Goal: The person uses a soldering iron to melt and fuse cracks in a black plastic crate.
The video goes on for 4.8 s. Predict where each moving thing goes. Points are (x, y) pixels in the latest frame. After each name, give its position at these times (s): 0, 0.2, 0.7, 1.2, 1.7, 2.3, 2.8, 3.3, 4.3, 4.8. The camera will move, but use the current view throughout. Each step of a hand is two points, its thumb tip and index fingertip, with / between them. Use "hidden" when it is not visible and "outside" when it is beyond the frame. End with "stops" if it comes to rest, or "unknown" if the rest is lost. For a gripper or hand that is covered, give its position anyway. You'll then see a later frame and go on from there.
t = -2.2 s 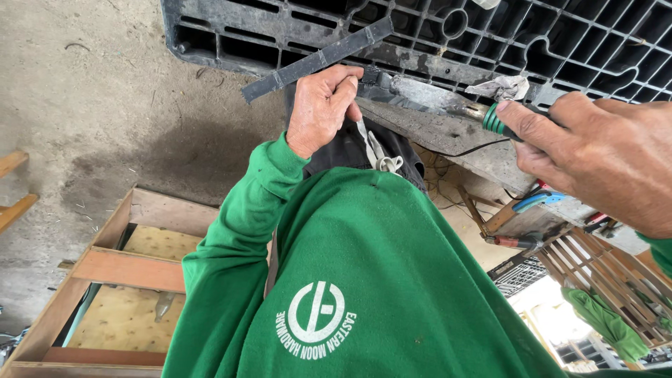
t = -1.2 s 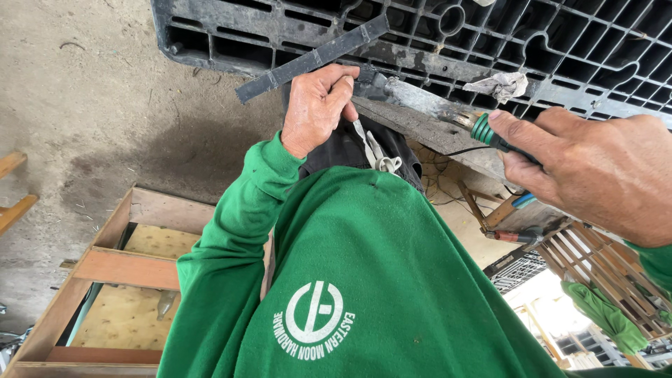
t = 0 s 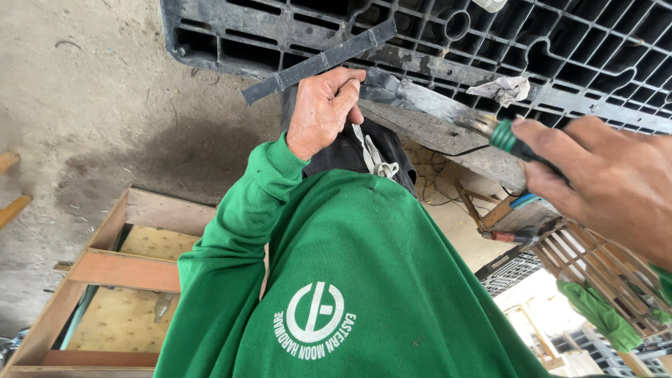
soldering iron with green and black handle: (479, 125) (486, 156) (408, 173) (413, 170) (411, 171) (427, 161) (439, 150) (415, 164) (412, 164) (420, 165)
left hand: (357, 83)/(367, 76) (356, 82)/(363, 76) (356, 80)/(361, 78) (354, 82)/(361, 77) (350, 80)/(360, 75) (347, 81)/(359, 75) (342, 79)/(355, 72) stops
right hand: (529, 174)/(522, 130) (501, 217)/(522, 160) (423, 210)/(399, 200) (432, 201)/(411, 189) (428, 204)/(415, 184) (450, 190)/(436, 169) (466, 175)/(449, 155) (438, 193)/(426, 173) (432, 197)/(421, 177) (437, 199)/(428, 177)

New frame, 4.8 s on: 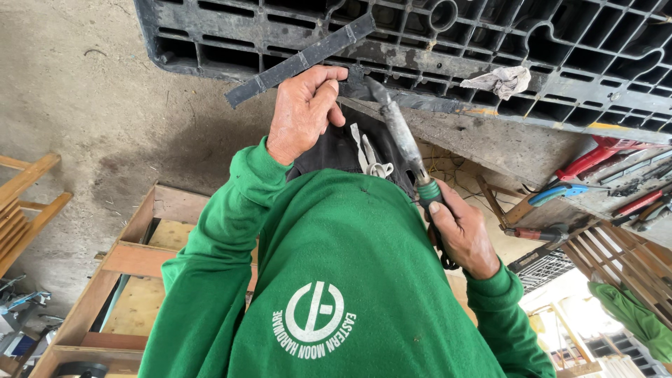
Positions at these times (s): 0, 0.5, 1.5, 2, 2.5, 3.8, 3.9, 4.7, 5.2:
soldering iron with green and black handle: (418, 170) (441, 155) (452, 163) (406, 179) (407, 178) (441, 130) (441, 128) (436, 121) (462, 142)
left hand: (332, 83)/(347, 76) (333, 85)/(345, 72) (331, 86)/(345, 75) (334, 93)/(347, 80) (332, 93)/(347, 80) (326, 93)/(324, 75) (333, 103)/(331, 86) (331, 99)/(337, 108) (328, 68)/(321, 42)
right hand: (434, 206)/(427, 182) (458, 199)/(461, 163) (473, 212)/(466, 172) (424, 217)/(412, 188) (424, 213)/(414, 184) (511, 179)/(463, 151) (510, 179)/(460, 147) (518, 174)/(458, 141) (509, 187)/(480, 152)

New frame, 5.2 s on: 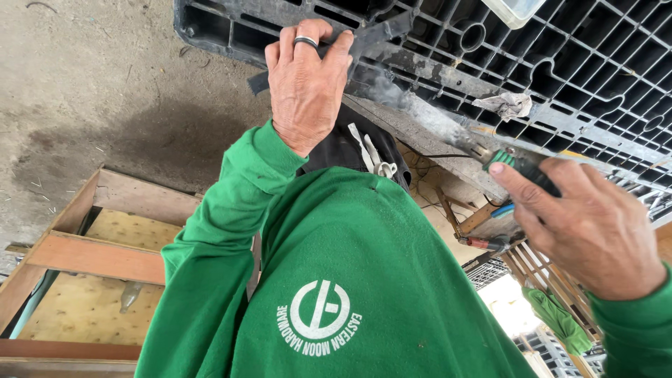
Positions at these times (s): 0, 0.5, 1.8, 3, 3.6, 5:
soldering iron with green and black handle: (478, 150) (460, 153) (405, 176) (549, 130) (593, 75) (556, 42)
long black plastic strip: (332, 49) (324, 46) (300, 37) stops
crumpled whitish rag: (507, 104) (507, 104) (507, 104) (507, 104) (531, 72) (407, 75)
left hand: (350, 60)/(350, 31) (341, 55)/(342, 26) (342, 91)/(350, 72) (527, 111)/(572, 87) (549, 74)/(566, 58) (419, 86)/(440, 58)
right hand: (518, 197)/(496, 161) (496, 204)/(482, 168) (418, 216)/(416, 182) (503, 166)/(504, 139) (555, 110)/(546, 92) (519, 101)/(509, 62)

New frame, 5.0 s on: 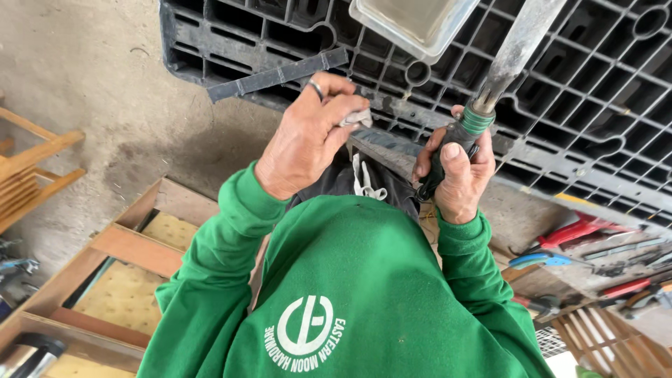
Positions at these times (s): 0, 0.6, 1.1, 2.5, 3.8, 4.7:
soldering iron with green and black handle: (490, 92) (432, 181) (408, 206) (394, 173) (373, 208) (389, 207)
crumpled whitish rag: (356, 117) (352, 129) (339, 130) (326, 146) (306, 114) (331, 131)
left hand: (352, 127)/(364, 104) (340, 147)/(351, 133) (327, 146)/(339, 134) (310, 137)/(319, 134) (297, 131)/(297, 108) (318, 145)/(326, 134)
right hand: (452, 145)/(457, 109) (397, 217)/(408, 187) (388, 246)/(403, 222) (461, 243)/(423, 196) (383, 253)/(389, 216) (374, 249)/(384, 228)

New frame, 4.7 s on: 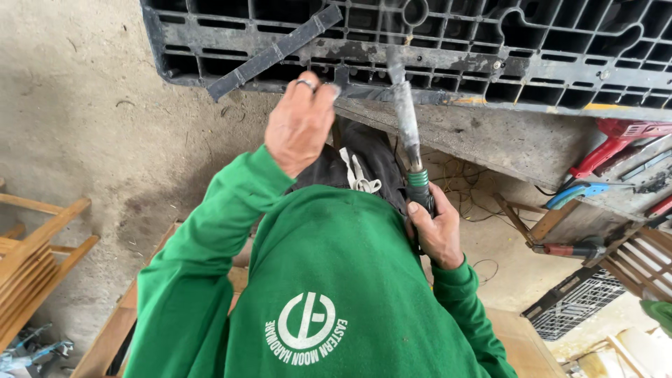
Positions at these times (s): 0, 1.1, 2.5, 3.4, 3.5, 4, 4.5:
soldering iron with green and black handle: (414, 158) (479, 110) (458, 106) (435, 135) (430, 146) (429, 156) (426, 158)
long black plastic strip: (275, 51) (275, 51) (278, 37) (315, 133) (316, 131) (299, 138) (298, 140)
crumpled whitish rag: (334, 91) (488, 32) (450, 35) stops
left hand: (326, 101)/(332, 85) (508, 29)/(514, 6) (314, 34)/outside (329, 116)/(326, 110) (323, 122)/(317, 113) (312, 131)/(307, 120) (311, 133)/(305, 123)
right hand: (410, 204)/(413, 182) (510, 150)/(517, 103) (485, 143)/(491, 101) (466, 165)/(448, 151) (466, 169)/(446, 163) (464, 171)/(440, 171) (457, 170)/(433, 170)

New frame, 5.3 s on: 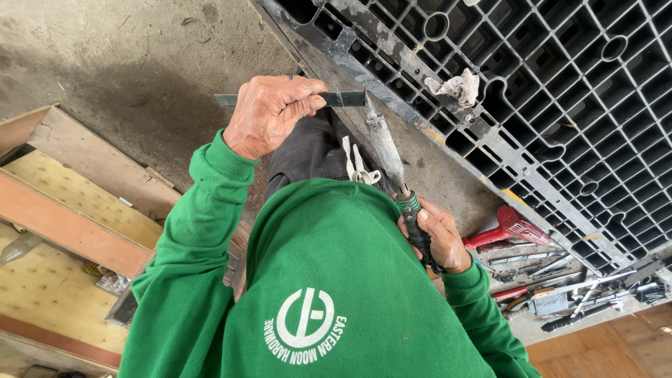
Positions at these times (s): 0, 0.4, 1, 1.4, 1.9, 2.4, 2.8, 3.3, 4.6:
soldering iron with green and black handle: (401, 186) (401, 186) (399, 182) (404, 181) (402, 180) (401, 181) (400, 182) (400, 183) (427, 171)
long black plastic strip: (290, 100) (289, 99) (288, 96) (291, 97) (288, 101) (283, 98) (280, 99) (283, 98) (332, 112)
left hand: (322, 104)/(321, 87) (322, 102)/(321, 86) (321, 100)/(323, 87) (326, 103)/(325, 79) (329, 104)/(330, 78) (324, 111)/(329, 83) (322, 111)/(328, 85) (324, 109)/(327, 83) (342, 107)/(342, 98)
right hand: (424, 211)/(398, 198) (423, 210)/(398, 196) (422, 208)/(399, 196) (424, 207)/(400, 194) (424, 206)/(400, 194) (424, 205)/(398, 195) (423, 206)/(398, 196) (424, 205)/(397, 196) (439, 202)/(418, 183)

